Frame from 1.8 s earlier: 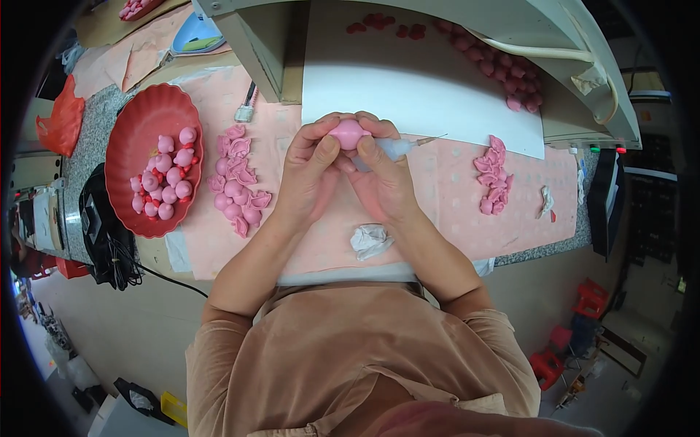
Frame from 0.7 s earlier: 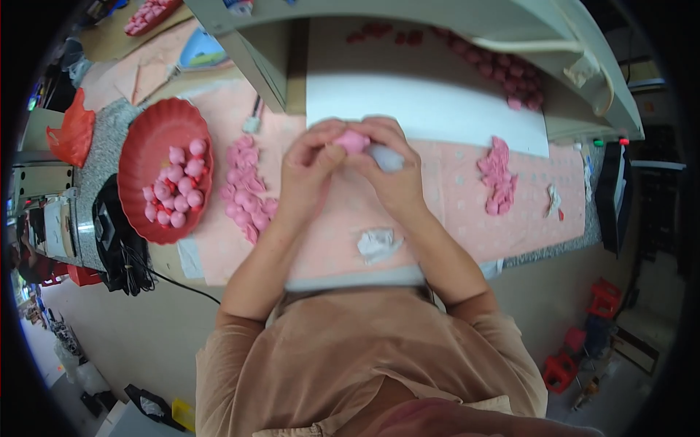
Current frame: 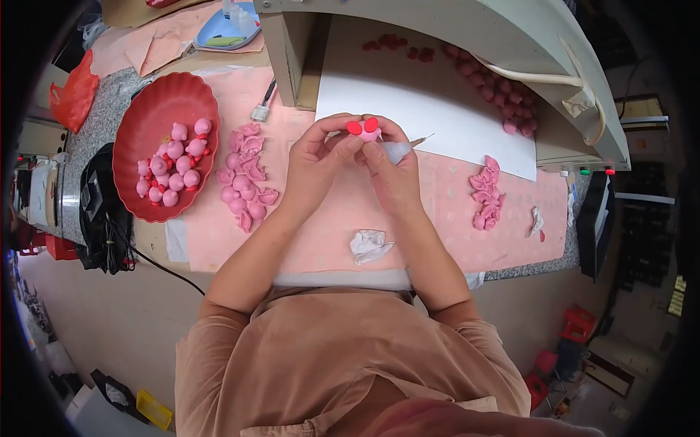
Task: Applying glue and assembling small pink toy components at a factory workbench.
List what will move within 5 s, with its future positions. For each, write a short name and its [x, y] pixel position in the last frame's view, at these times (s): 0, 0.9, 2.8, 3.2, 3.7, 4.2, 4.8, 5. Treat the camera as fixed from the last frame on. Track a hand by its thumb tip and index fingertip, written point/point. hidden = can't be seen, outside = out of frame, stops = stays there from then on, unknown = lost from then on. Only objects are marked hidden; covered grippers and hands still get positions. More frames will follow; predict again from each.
pink toy with red feet: [365, 131] [360, 132] [360, 134] [360, 139] stops
needle-tip glue bottle: [396, 152] [385, 152] [399, 152] [397, 153] [397, 161] [396, 160] [392, 166] [389, 164]
left hand: [356, 141]/[353, 119] [349, 138]/[351, 124] [357, 145]/[354, 119] [356, 149]/[356, 123] [345, 152]/[351, 136] [341, 150]/[348, 136] [342, 146]/[349, 129] [342, 143]/[348, 130]
right hand: [366, 143]/[366, 120] [365, 140]/[361, 118] [371, 141]/[374, 120] [375, 145]/[377, 133] [381, 149]/[379, 142] [381, 147]/[377, 141] [355, 158]/[365, 135] [355, 156]/[362, 133]

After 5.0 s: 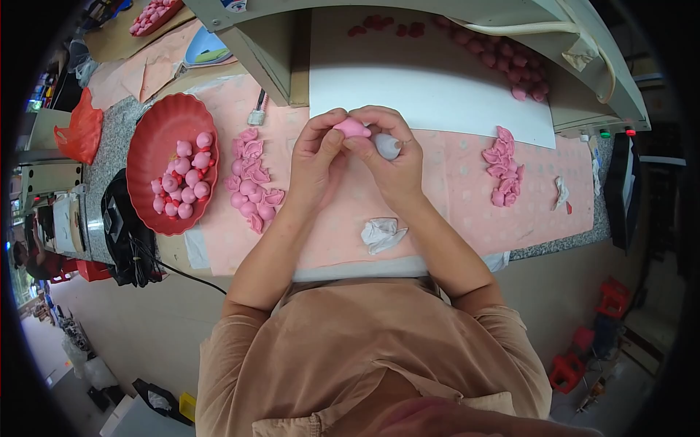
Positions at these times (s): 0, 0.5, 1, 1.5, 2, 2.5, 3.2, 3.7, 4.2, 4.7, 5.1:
needle-tip glue bottle: [386, 145] [392, 126] [393, 125] [391, 128] [390, 127] [389, 128] [388, 127] stops
left hand: [334, 131]/[339, 117] [333, 116]/[342, 100] [341, 127]/[345, 104] [344, 126]/[345, 101] [335, 122]/[344, 108] [339, 126]/[347, 114] [339, 127]/[347, 115] [339, 127]/[347, 114] [332, 121]/[344, 112] [342, 127]/[345, 109] [341, 127]/[344, 106]
right hand: [349, 142]/[353, 118] [363, 117]/[355, 108] [364, 120]/[356, 110] [364, 121]/[358, 108] [361, 123]/[355, 117] [361, 126]/[358, 123] [360, 128]/[355, 125] [361, 127]/[355, 125] stops

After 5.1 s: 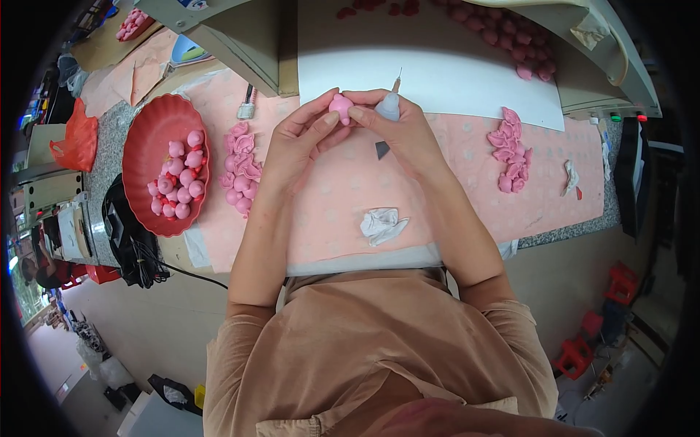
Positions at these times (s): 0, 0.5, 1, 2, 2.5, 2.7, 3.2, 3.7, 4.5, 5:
pink toy with red feet: [340, 107] [342, 112] [340, 111] [323, 109] [157, 200] hidden hidden hidden hidden hidden
needle-tip glue bottle: [387, 108] [386, 110] [386, 109] [385, 110] [510, 187] [515, 198] [502, 188] [427, 139] [418, 33] [402, 36]
bunch of pink toy half-shells: [241, 168] [241, 168] [241, 168] [241, 168] [241, 168] [241, 168] [244, 172] [304, 174] [316, 207] [316, 207]
pink toy half-shell: hidden hidden hidden hidden hidden hidden hidden hidden [292, 157] [265, 147]
left hand: [333, 116]/[335, 93] [328, 111]/[337, 96] [332, 112]/[338, 93] [319, 114]/[323, 92] [164, 175]/[154, 166] [297, 128]/[296, 105] [273, 173]/[240, 143] [336, 171]/[322, 139] [297, 166]/[298, 145] [269, 155]/[267, 137]
right hand: [356, 110]/[349, 100] [354, 109]/[349, 103] [356, 110]/[353, 107] [355, 108]/[351, 107] [491, 174]/[502, 159] [501, 189]/[512, 176] [481, 177]/[483, 171] [408, 136]/[408, 126] [408, 38]/[408, 23] [398, 46]/[399, 26]

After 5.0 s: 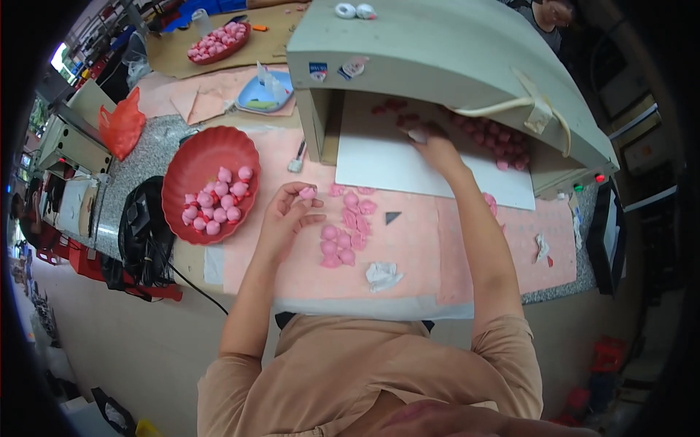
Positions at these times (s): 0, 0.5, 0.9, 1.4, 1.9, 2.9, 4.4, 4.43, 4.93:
needle-tip glue bottle: [417, 134] [396, 189] [401, 195] [414, 188] [400, 189] [396, 197] stops
pink toy half-shell: [307, 193] [336, 197] [359, 200] [353, 188] [364, 183] hidden [366, 194] [366, 192] [356, 167]
red toy feet piece: hidden [369, 172] [377, 190] [388, 182] [376, 182] [376, 189] [374, 186] [375, 186] [360, 179]
left hand: [310, 201]/[310, 187] [361, 174]/[370, 189] [373, 200]/[369, 196] [363, 187]/[361, 158] [366, 185]/[368, 161] [364, 191]/[358, 192] [365, 189]/[360, 195] [365, 190]/[361, 195] [350, 172]/[357, 158]
right hand: [412, 142]/[415, 126] [376, 185]/[376, 176] [381, 194]/[376, 188] [392, 185]/[385, 175] [380, 185]/[374, 179] [377, 193]/[370, 190] [375, 190]/[367, 191] [375, 189]/[367, 190] [380, 197]/[380, 190]

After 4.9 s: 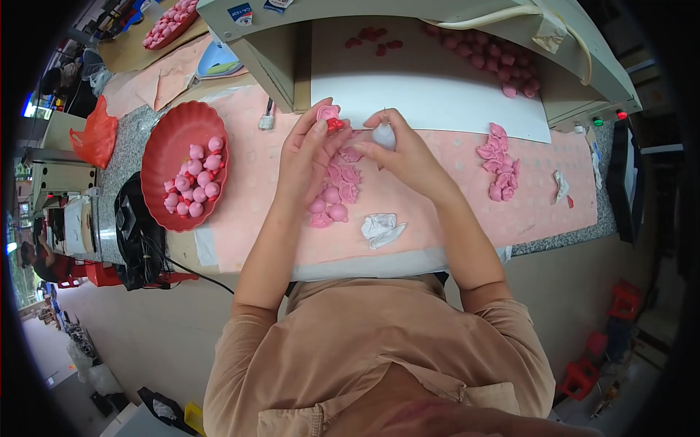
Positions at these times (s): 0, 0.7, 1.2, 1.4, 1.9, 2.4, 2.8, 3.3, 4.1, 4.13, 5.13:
needle-tip glue bottle: [384, 135] [415, 115] [402, 125] [401, 125] [401, 125] [403, 124] stops
pink toy half-shell: [327, 113] [349, 132] [352, 133] [352, 133] [352, 133] [352, 136] [353, 135] [352, 136] [352, 122] [351, 122] hidden
left hand: [320, 120]/[328, 101] [324, 120]/[353, 119] [328, 122]/[356, 123] [328, 122]/[356, 124] [328, 122]/[357, 124] [329, 122]/[358, 127] [327, 122]/[357, 127] [327, 122]/[356, 126] [332, 126]/[343, 107] [332, 126]/[343, 107] unknown
right hand: [362, 142]/[363, 133] [405, 117]/[414, 110] [386, 128]/[399, 123] stops

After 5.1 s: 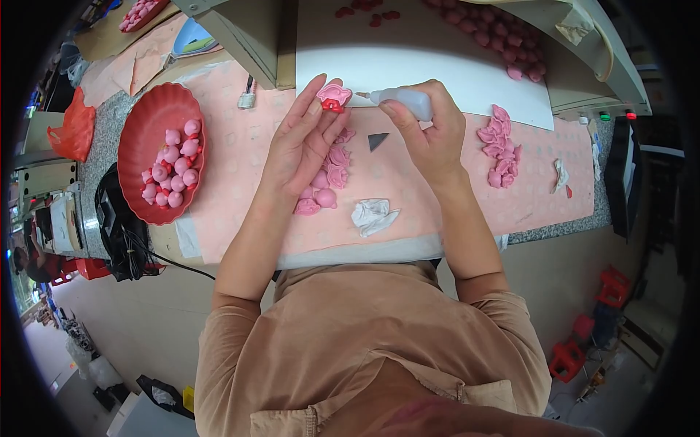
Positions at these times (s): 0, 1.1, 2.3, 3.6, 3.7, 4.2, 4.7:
needle-tip glue bottle: [406, 103] [402, 103] [504, 161] [436, 147] [426, 146] [416, 149] [417, 148]
pink toy half-shell: hidden [334, 94] [331, 100] [371, 128] stops
red toy feet piece: hidden [332, 105] [318, 106] [359, 129] [362, 132] [366, 136] [356, 132]
pink toy half-shell: hidden hidden hidden [397, 131] [386, 131] [379, 134] [376, 129]
right hand: [380, 106]/[400, 98] [377, 109]/[396, 102] [498, 155]/[507, 147] [403, 150]/[403, 123] [391, 149]/[389, 122] [382, 150]/[381, 123] [379, 149]/[383, 117]

